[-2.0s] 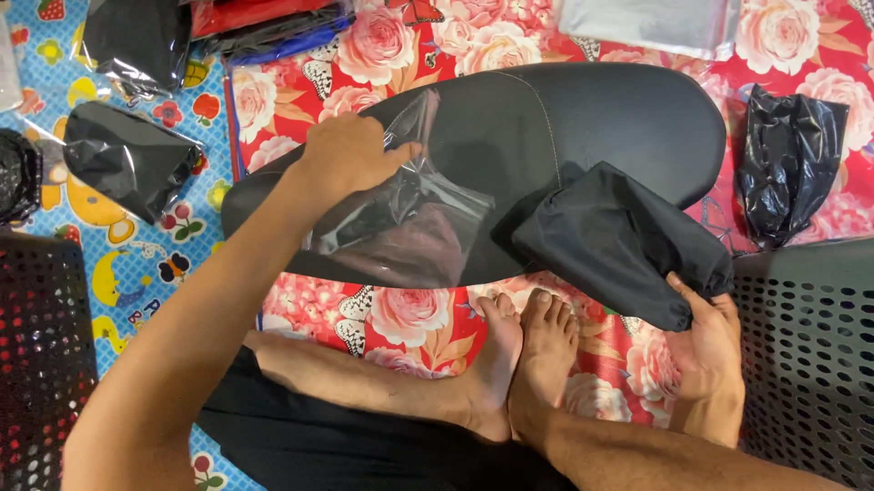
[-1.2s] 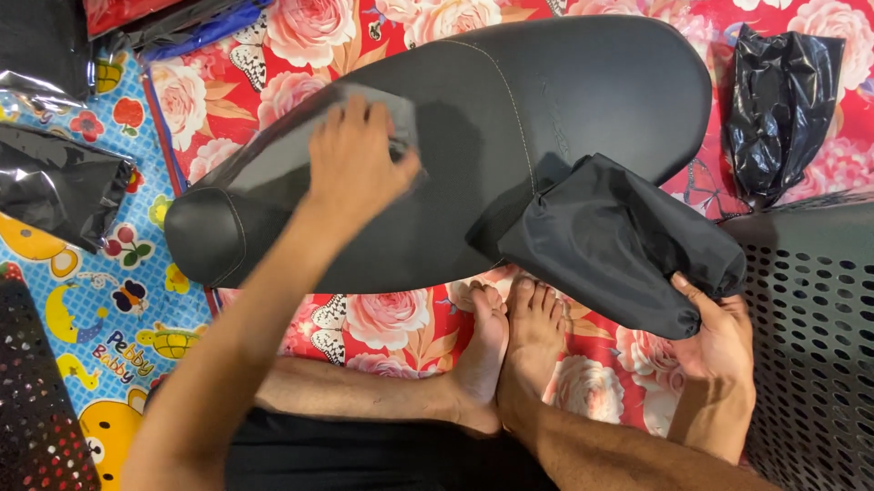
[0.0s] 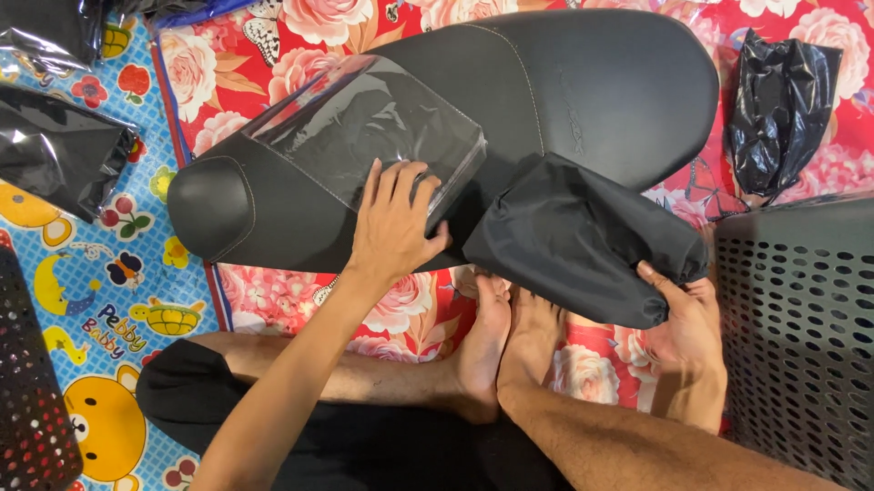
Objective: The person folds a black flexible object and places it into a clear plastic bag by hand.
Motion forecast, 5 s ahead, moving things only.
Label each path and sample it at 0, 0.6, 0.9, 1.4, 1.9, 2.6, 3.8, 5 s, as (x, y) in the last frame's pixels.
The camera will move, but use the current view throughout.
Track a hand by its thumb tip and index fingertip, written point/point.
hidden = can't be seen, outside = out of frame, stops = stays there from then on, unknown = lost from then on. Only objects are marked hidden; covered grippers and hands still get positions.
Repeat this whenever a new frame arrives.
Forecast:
clear plastic bag: (369, 136) (364, 122) (367, 125) (361, 121) (379, 130) (378, 131) (366, 133) (371, 157)
black fabric cover: (587, 241) (550, 227) (546, 229) (566, 220) (594, 213) (547, 220) (554, 213) (541, 230)
left hand: (441, 216)/(437, 179) (411, 176)/(416, 160) (414, 175)/(411, 163) (419, 188)/(430, 185) (440, 206)/(428, 178) (418, 172)/(425, 169) (432, 189)/(429, 185) (456, 185)/(448, 170)
right hand: (638, 267)/(647, 249) (593, 252)/(605, 232) (588, 256)/(602, 234) (613, 249)/(629, 233) (641, 255)/(649, 234) (593, 249)/(605, 233) (601, 249)/(611, 236) (583, 265)/(594, 240)

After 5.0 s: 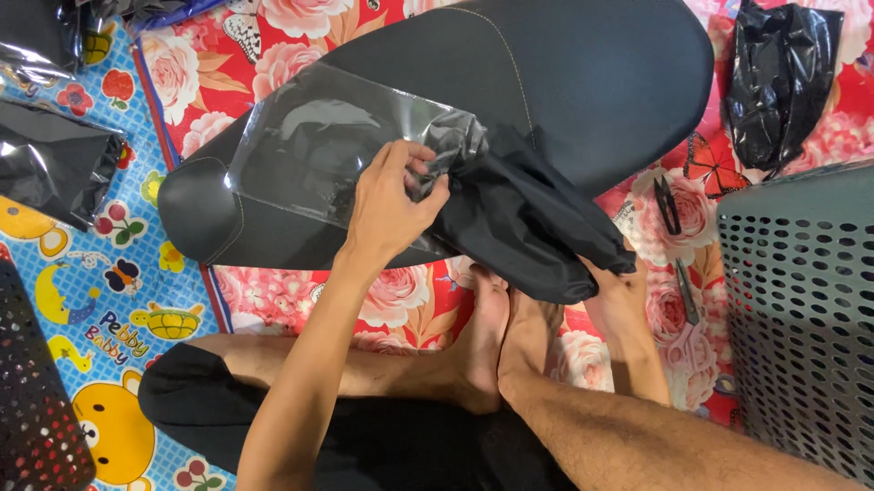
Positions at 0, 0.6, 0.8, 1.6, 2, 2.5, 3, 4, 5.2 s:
clear plastic bag: (348, 153) (355, 152) (355, 152) (353, 152) (354, 153) (358, 157) (348, 162) (348, 179) (357, 156)
black fabric cover: (530, 218) (522, 254) (503, 272) (563, 234) (559, 235) (545, 231) (523, 224) (504, 238) (485, 232)
left hand: (438, 177)/(430, 162) (479, 245)/(493, 211) (448, 243)/(470, 227) (435, 206)/(424, 170) (431, 204)/(427, 176) (429, 170)/(425, 170) (433, 192)/(434, 193) (429, 191)/(426, 193) (470, 200)/(468, 206)
right hand: (575, 251)/(584, 226) (579, 271)/(583, 242) (571, 278)/(566, 258) (638, 258)/(634, 264) (632, 254)/(625, 260) (611, 248)/(607, 255) (585, 246)/(582, 242) (577, 249)/(568, 256) (557, 250)/(551, 238)

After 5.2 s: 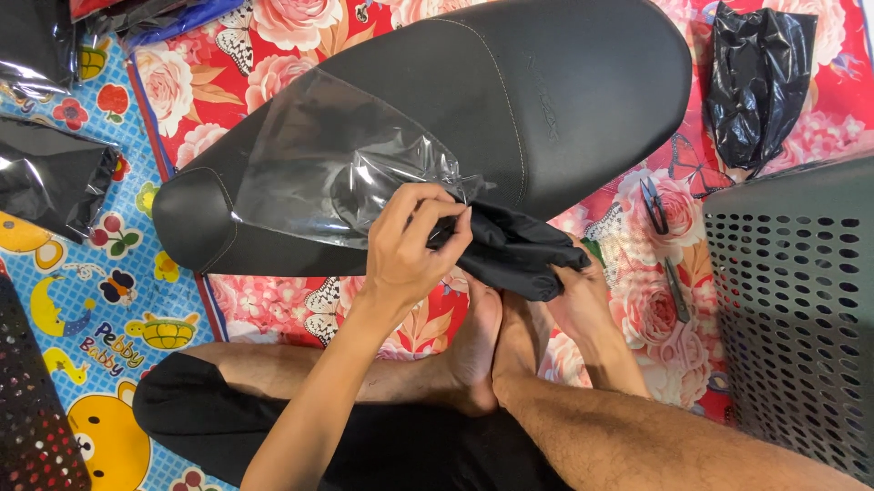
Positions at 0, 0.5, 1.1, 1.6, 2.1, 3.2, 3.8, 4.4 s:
clear plastic bag: (348, 166) (343, 183) (348, 189) (406, 131) (373, 152) (337, 167) (350, 178) (341, 191)
black fabric cover: (478, 239) (486, 234) (478, 234) (500, 207) (470, 209) (413, 231) (422, 224) (393, 214)
left hand: (460, 207)/(458, 213) (441, 206)/(435, 208) (437, 182)/(432, 188) (457, 211)/(463, 208) (435, 244)/(440, 244) (447, 230)/(418, 179) (398, 270)/(377, 253) (416, 287)/(409, 283)
right hand: (549, 255)/(542, 243) (532, 250)/(535, 226) (529, 267)/(528, 237) (536, 242)/(545, 219) (512, 243)/(515, 220) (453, 262)/(472, 250) (454, 262)/(464, 238) (434, 247)/(441, 221)

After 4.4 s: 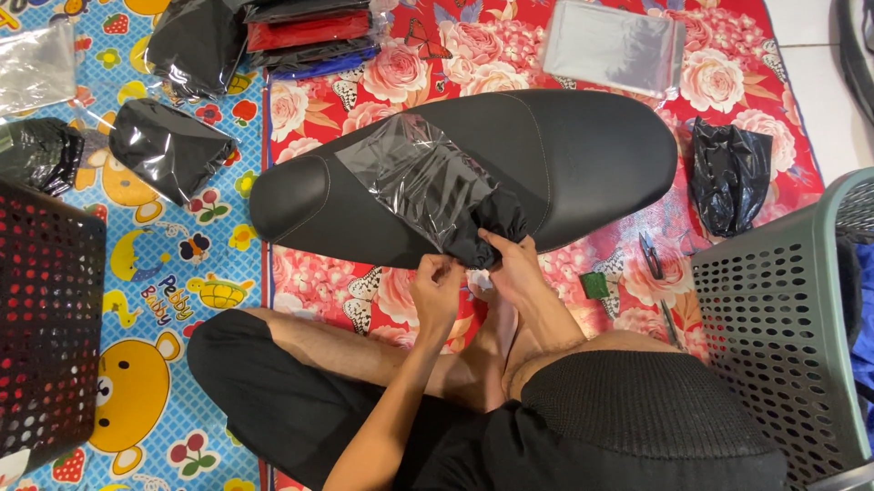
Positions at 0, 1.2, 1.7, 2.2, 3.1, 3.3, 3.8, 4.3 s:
clear plastic bag: (417, 177) (471, 158) (511, 150) (512, 153) (516, 148) (505, 153) (462, 162) (476, 166)
black fabric cover: (451, 202) (490, 179) (521, 168) (523, 182) (531, 166) (525, 168) (486, 177) (490, 177)
left hand: (457, 264)/(451, 262) (528, 191)/(536, 185) (574, 197)/(570, 204) (490, 214)/(495, 198) (527, 240)/(521, 245) (526, 243)/(519, 244) (511, 225)/(470, 207) (527, 240)/(482, 213)
right hand: (479, 229)/(485, 216) (522, 228)/(525, 216) (541, 217)/(547, 215) (526, 219)/(528, 205) (551, 196)/(553, 186) (550, 193)/(553, 180) (510, 193)/(512, 187) (545, 173)/(515, 183)

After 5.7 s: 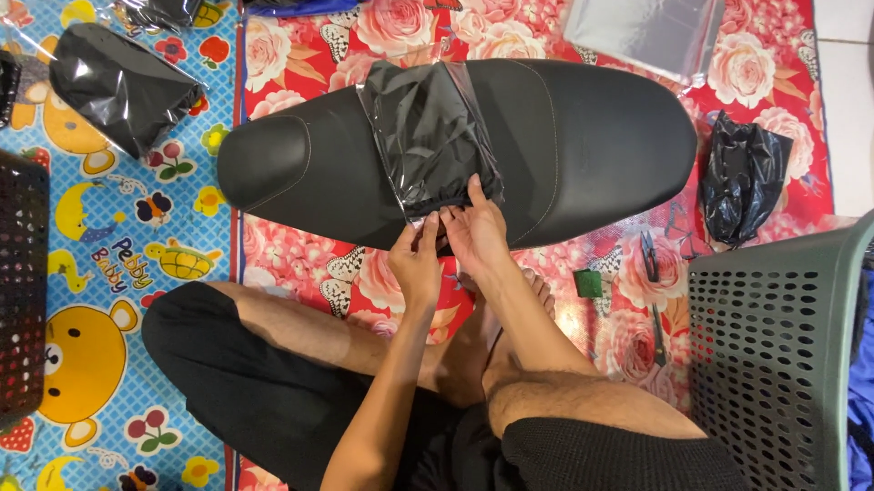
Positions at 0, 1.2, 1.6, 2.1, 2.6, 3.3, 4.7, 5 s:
black fabric cover: (432, 147) (443, 157) (450, 163) (445, 153) (449, 153) (448, 148) stops
left hand: (440, 218)/(438, 218) (468, 209)/(461, 210) (479, 199)/(473, 204) (483, 207)/(479, 212) (495, 200)/(489, 209) (495, 203)/(489, 212) (486, 193)/(480, 206) (488, 193)/(482, 203)
right hand: (473, 184)/(458, 185) (487, 222)/(509, 195) (458, 217)/(464, 190) (455, 205)/(439, 160) (422, 175)/(431, 141) (400, 151)/(406, 119) (392, 162)/(378, 115) (403, 152)/(367, 121)

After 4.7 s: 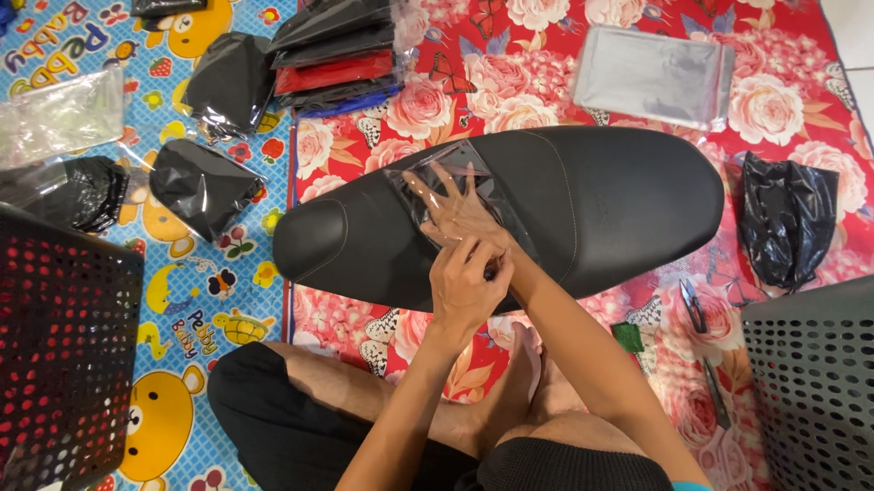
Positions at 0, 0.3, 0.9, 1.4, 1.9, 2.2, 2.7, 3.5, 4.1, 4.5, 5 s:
clear plastic bag: (456, 205) (452, 199) (465, 217) (482, 229) (507, 230) (509, 212) (533, 215) (528, 211) (515, 168) (510, 215) (513, 182)
black fabric cover: (462, 211) (460, 207) (471, 226) (484, 236) (504, 238) (503, 220) (531, 223) (526, 214) (514, 172) (510, 218) (513, 182)
left hand: (501, 246)/(496, 259) (504, 246)/(497, 256) (447, 272)/(438, 258) (451, 246)/(491, 245) (540, 318)/(476, 262) (501, 277)/(477, 252) (541, 295)/(505, 264) (526, 277)/(506, 254) (507, 219)/(495, 199) (512, 260)/(502, 252) (488, 223)/(475, 207)
right hand: (416, 222)/(403, 182) (427, 212)/(393, 188) (436, 207)/(431, 181) (450, 230)/(455, 221) (496, 186)/(493, 173) (491, 192)/(490, 178) (506, 196)/(507, 175) (504, 206)/(504, 199) (494, 188)/(484, 164) (485, 203)/(496, 203) (476, 239)/(500, 168)

